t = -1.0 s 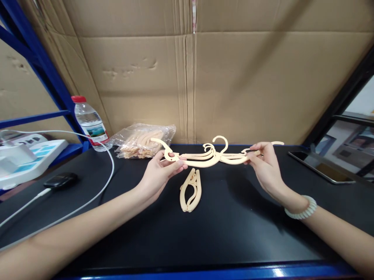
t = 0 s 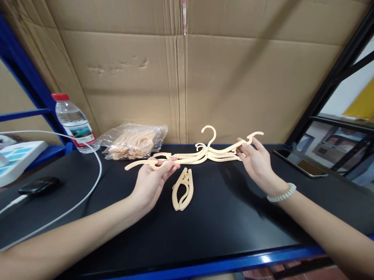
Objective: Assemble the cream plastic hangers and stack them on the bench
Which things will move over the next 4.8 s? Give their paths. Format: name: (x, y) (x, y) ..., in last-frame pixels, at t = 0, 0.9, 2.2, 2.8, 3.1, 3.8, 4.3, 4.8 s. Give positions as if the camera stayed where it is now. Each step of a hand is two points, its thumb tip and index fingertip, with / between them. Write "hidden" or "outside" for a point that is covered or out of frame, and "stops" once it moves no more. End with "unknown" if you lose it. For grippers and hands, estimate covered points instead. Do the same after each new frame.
cream folding plastic hanger: (207, 152) (202, 151) (201, 173) (200, 180) (201, 179) (203, 179) (202, 188) (201, 189)
left hand: (175, 161)/(169, 167) (164, 152)/(154, 135) (176, 160)/(171, 156) (192, 170)/(188, 162) (195, 175)/(193, 162) (196, 178)/(197, 168) (200, 181)/(199, 171) (200, 181)/(200, 174)
right hand: (240, 143)/(248, 135) (225, 156)/(222, 149) (222, 159)/(219, 155) (206, 174)/(206, 177) (207, 174)/(208, 178) (208, 176)/(210, 180) (202, 184)/(200, 187) (203, 180)/(198, 180)

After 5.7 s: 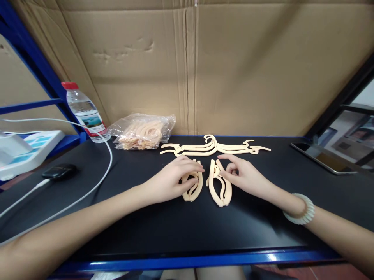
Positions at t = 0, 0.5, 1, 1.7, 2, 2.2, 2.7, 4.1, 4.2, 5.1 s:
cream folding plastic hanger: (219, 183) (221, 184) (217, 181) (215, 179) (215, 179) (214, 179) stops
cream folding plastic hanger: (192, 182) (193, 180) (194, 179) (194, 172) (193, 172) (193, 172) (192, 177) stops
left hand: (198, 180)/(207, 173) (188, 209)/(205, 188) (192, 202)/(204, 187) (205, 225)/(214, 191) (208, 225)/(215, 193) (207, 225)/(214, 193) (187, 197)/(201, 182) (189, 180)/(195, 171) (185, 169)/(189, 163) (184, 156)/(184, 154)
right hand: (220, 172)/(217, 161) (227, 206)/(213, 173) (220, 204)/(207, 174) (220, 201)/(208, 172) (221, 196)/(212, 181) (220, 195)/(212, 180) (218, 198)/(209, 174) (221, 180)/(214, 160) (227, 165)/(222, 156) (245, 150)/(244, 152)

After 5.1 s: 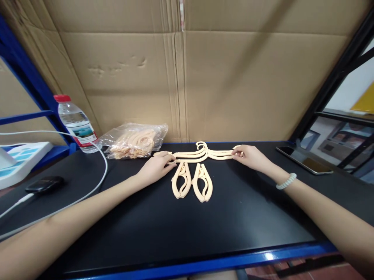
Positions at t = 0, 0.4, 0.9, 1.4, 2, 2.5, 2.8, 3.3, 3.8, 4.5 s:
cream folding plastic hanger: (206, 151) (206, 150) (209, 139) (206, 141) (204, 164) (203, 161) (200, 163) (204, 146) (204, 146) (203, 175)
left hand: (176, 163)/(177, 162) (176, 162)/(175, 164) (168, 153)/(168, 150) (173, 158)/(170, 156) (171, 158)/(163, 152) (169, 157)/(154, 149) (168, 156)/(152, 139) (171, 157)/(173, 151) (170, 154)/(166, 144) (178, 161)/(176, 151)
right hand: (235, 156)/(233, 157) (232, 156)/(232, 159) (242, 143)/(240, 144) (239, 147)/(238, 146) (233, 149)/(241, 141) (233, 149)/(230, 146) (232, 149)/(232, 146) (236, 146)/(240, 151) (236, 146)/(237, 148) (226, 154)/(220, 148)

